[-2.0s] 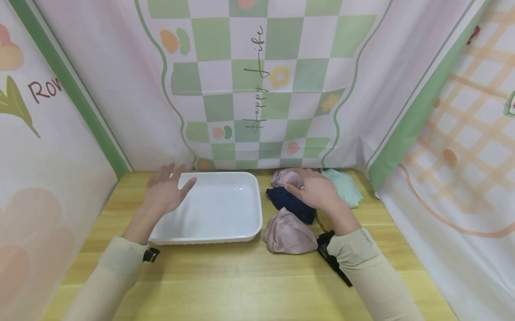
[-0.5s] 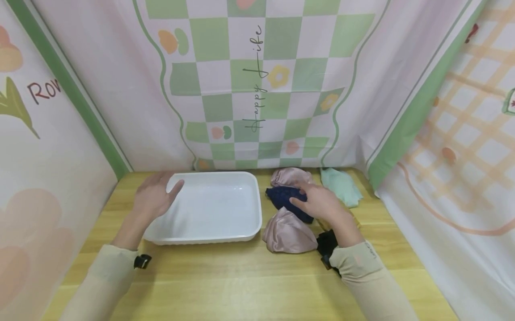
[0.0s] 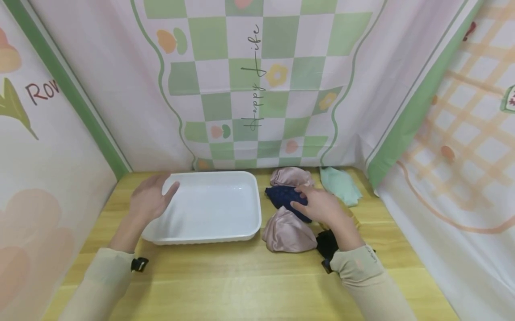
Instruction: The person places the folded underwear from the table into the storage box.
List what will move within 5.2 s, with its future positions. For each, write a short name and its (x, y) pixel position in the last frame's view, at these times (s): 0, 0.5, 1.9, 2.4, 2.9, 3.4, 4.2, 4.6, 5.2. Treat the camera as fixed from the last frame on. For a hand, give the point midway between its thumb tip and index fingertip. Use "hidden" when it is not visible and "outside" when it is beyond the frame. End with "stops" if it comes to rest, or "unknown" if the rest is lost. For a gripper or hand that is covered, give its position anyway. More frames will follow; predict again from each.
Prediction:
left hand: (183, 177) (180, 179) (172, 184) (170, 187) stops
right hand: (304, 196) (303, 200) (306, 207) (305, 209) stops

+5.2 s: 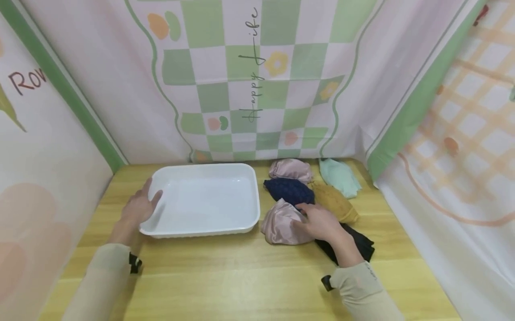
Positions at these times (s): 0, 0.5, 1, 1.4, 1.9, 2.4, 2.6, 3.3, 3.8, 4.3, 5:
folded pink satin underwear: (285, 224) (285, 224) (281, 223) (279, 224) (283, 217) (286, 203) (282, 198) (264, 191) (247, 192) (231, 195) (215, 201)
right hand: (305, 214) (302, 222) (300, 224) (299, 230) (303, 226) (307, 214) (303, 207) (283, 199) (270, 199) (254, 203) (239, 208)

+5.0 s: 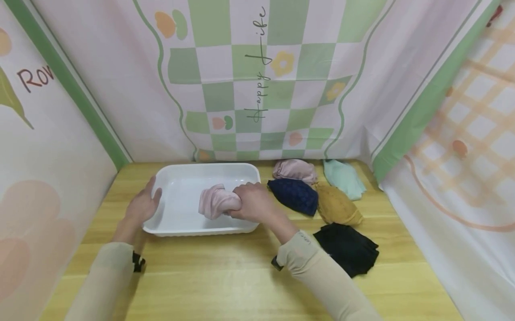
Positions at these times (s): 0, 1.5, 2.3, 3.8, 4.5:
folded pink satin underwear: (220, 202) (224, 214) stops
right hand: (243, 208) (243, 206) (250, 200) (276, 201) (292, 203)

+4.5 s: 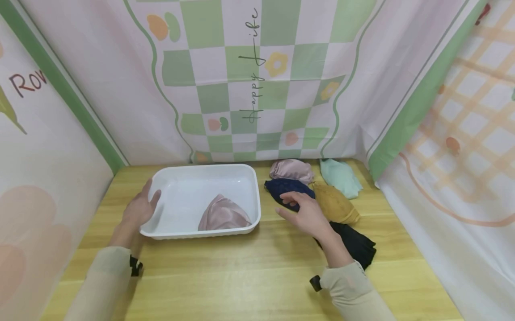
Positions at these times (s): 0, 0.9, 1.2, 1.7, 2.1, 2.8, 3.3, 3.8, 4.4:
right hand: (288, 203) (309, 207) (317, 210) (327, 213) (335, 216) (351, 223) (353, 232) (354, 241) (352, 244)

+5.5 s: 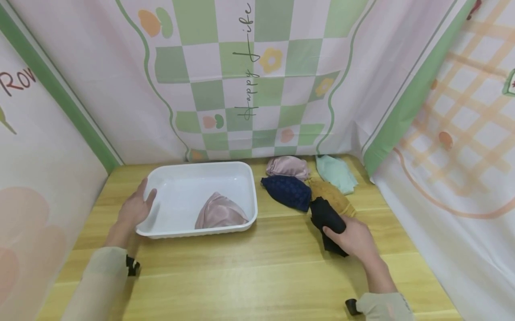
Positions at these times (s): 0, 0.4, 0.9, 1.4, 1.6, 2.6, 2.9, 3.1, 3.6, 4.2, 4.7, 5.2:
folded black underwear: (329, 224) (323, 218) (314, 217) (304, 209) (301, 207) (282, 196) (277, 194) (273, 192) (263, 188) (247, 187) (233, 190) (223, 195)
right hand: (339, 224) (333, 218) (323, 217) (315, 212) (313, 207) (295, 194) (290, 192) (286, 190) (276, 188) (261, 189) (249, 193) (241, 198)

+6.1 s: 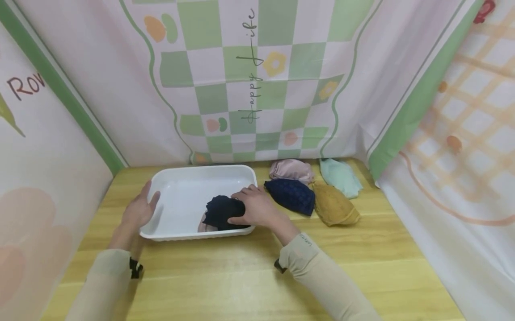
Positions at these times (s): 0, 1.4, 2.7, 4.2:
right hand: (241, 209) (248, 198) (262, 191) (281, 184)

